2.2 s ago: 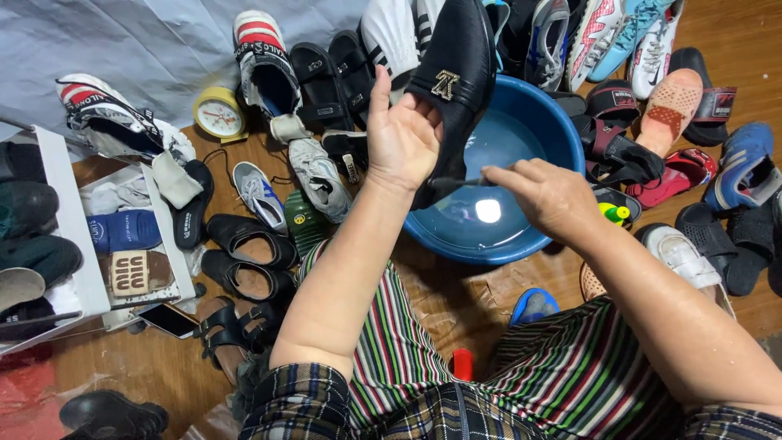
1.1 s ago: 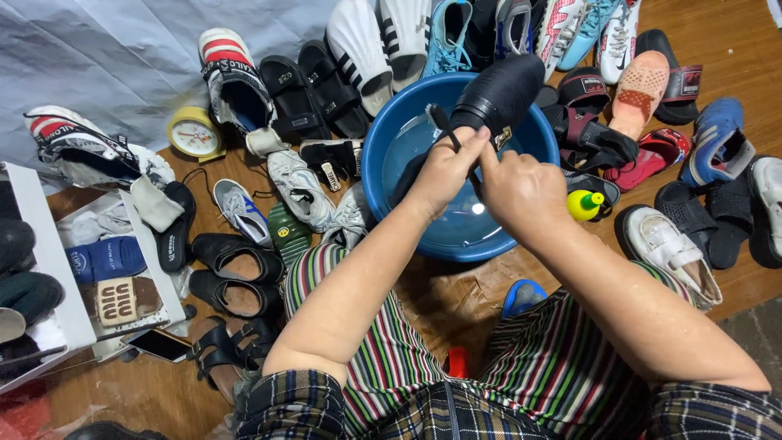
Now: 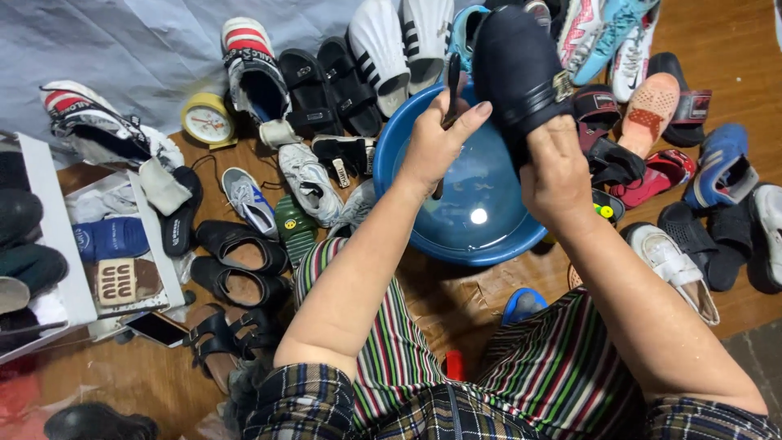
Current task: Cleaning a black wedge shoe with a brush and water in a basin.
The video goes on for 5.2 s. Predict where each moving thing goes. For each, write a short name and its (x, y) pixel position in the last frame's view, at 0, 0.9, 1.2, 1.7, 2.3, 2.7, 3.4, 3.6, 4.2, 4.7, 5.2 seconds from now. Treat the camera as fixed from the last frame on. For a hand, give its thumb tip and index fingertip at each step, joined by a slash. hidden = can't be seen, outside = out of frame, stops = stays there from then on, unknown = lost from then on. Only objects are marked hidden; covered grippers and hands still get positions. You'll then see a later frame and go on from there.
black wedge shoe with gold emblem: (523, 92) (547, 116) (518, 130) (510, 122) (508, 120) (522, 113) (518, 120) (504, 126) (509, 122) (497, 122) (488, 124)
black toothbrush: (450, 112) (481, 150) (469, 142) (464, 154) (472, 141) (473, 181) (477, 153) (479, 148) (466, 181) (469, 156) (462, 142)
left hand: (491, 102)/(476, 110) (461, 183)/(494, 159) (471, 156)/(477, 129) (467, 163)/(472, 152) (462, 159)/(469, 150) (456, 189)/(465, 181) (464, 169)/(471, 156) (470, 166)/(472, 156) (450, 189)/(456, 186) (457, 171)/(458, 164) (450, 158)/(454, 151)
right hand: (534, 158)/(519, 111) (542, 120)/(530, 106) (523, 127)/(511, 114) (519, 129)/(510, 119) (517, 134)/(509, 125) (521, 132)/(513, 125) (521, 137)/(516, 133) (512, 142)/(508, 138) (516, 143)/(512, 141) (500, 141)/(493, 150) (486, 144)/(483, 156)

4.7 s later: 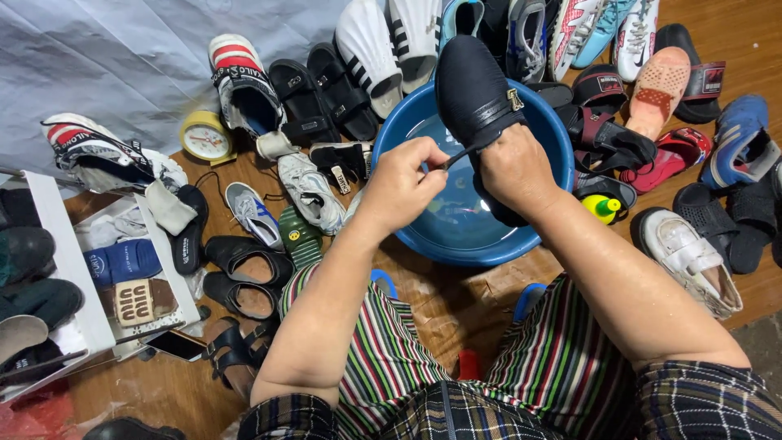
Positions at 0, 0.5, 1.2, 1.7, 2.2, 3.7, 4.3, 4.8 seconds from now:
black wedge shoe with gold emblem: (484, 120) (473, 123) (492, 123) (508, 123) (536, 112) (454, 143) (437, 134) (482, 170)
black toothbrush: (455, 159) (444, 147) (437, 135) (470, 146) (476, 176) (393, 117) (434, 109) (471, 209)
left hand: (443, 175)/(444, 167) (434, 164)/(436, 156) (432, 149)/(435, 138) (460, 161)/(464, 149) (467, 181)/(475, 172) (436, 123)/(414, 122) (436, 143)/(423, 123) (485, 180)/(468, 154)
right hand: (488, 139)/(482, 149) (473, 144)/(471, 157) (498, 137)/(489, 144) (512, 119)/(504, 125) (540, 97)/(535, 102) (465, 170)/(459, 177) (468, 161)/(472, 114) (471, 147)/(473, 138)

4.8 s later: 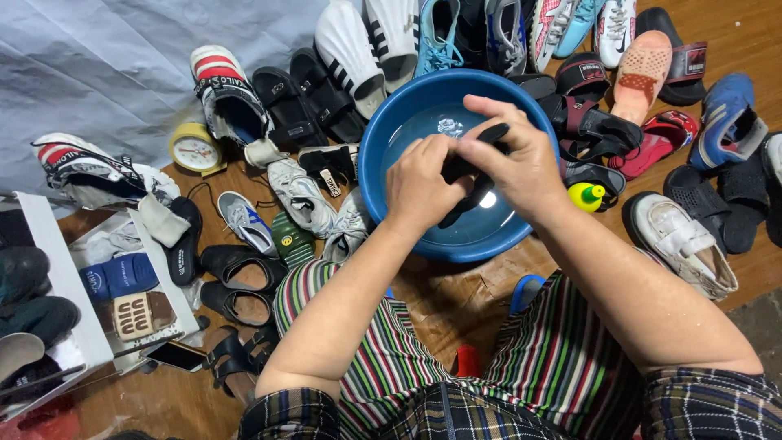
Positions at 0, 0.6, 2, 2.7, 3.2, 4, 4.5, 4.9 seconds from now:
black wedge shoe with gold emblem: (470, 169) (425, 119) (433, 107) (442, 101) (431, 96) (423, 82) (422, 85) (428, 86)
black toothbrush: (462, 208) (535, 147) (509, 111) (479, 113) (499, 104) (462, 129) (506, 102) (480, 106)
left hand: (475, 178)/(456, 154) (399, 109)/(374, 100) (390, 137)/(384, 100) (403, 129)/(387, 100) (387, 119)/(370, 105) (372, 107)/(354, 99) (387, 114)/(368, 86) (387, 115)/(370, 90)
right hand: (457, 147)/(459, 138) (512, 108)/(508, 101) (520, 139)/(504, 109) (490, 134)/(485, 118) (513, 129)/(504, 108) (479, 146)/(473, 130) (526, 119)/(520, 104) (492, 122)/(489, 111)

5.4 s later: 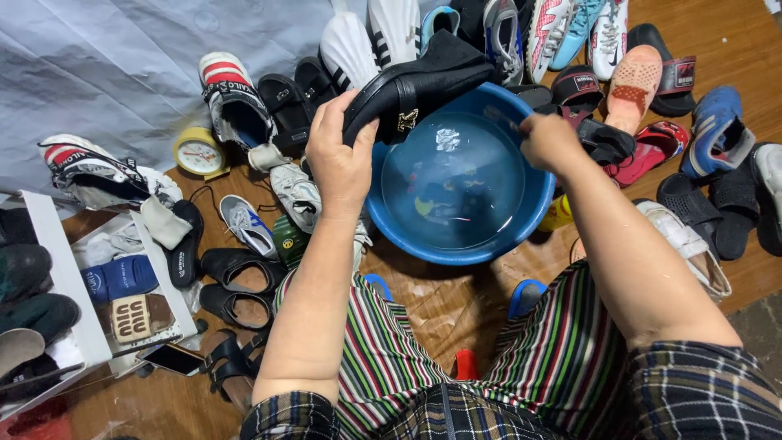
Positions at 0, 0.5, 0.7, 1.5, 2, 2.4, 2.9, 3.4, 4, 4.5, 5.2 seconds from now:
black wedge shoe with gold emblem: (418, 86) (395, 92) (391, 94) (413, 83) (412, 79) (412, 85) (418, 92) (414, 91) (404, 81) stops
black toothbrush: (513, 126) (439, 220) (470, 173) (462, 101) (484, 79) (465, 93) (490, 77) (496, 78) (456, 84) (470, 74) (444, 117)
left hand: (376, 116)/(360, 90) (365, 116)/(344, 92) (364, 119)/(346, 93) (376, 113)/(361, 85) (370, 111)/(352, 84) (369, 116)/(353, 89) (377, 122)/(364, 91) (372, 121)/(358, 92) (360, 111)/(342, 87) (360, 112)/(341, 89) (350, 115)/(344, 102)
right hand: (525, 145)/(521, 131) (458, 219)/(454, 221) (496, 181)/(483, 170) (501, 147)/(472, 108) (519, 129)/(493, 89) (497, 137)/(472, 101) (514, 123)/(494, 82) (520, 118)/(502, 78) (491, 131)/(467, 91) (501, 121)/(479, 84) (463, 141)/(452, 117)

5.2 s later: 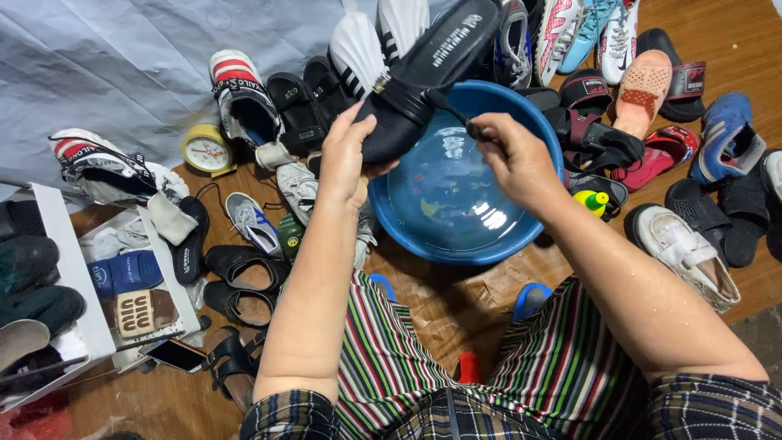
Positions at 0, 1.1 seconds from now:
black toothbrush: (464, 120) (509, 165)
right hand: (482, 144)/(472, 120) (529, 175)/(525, 177)

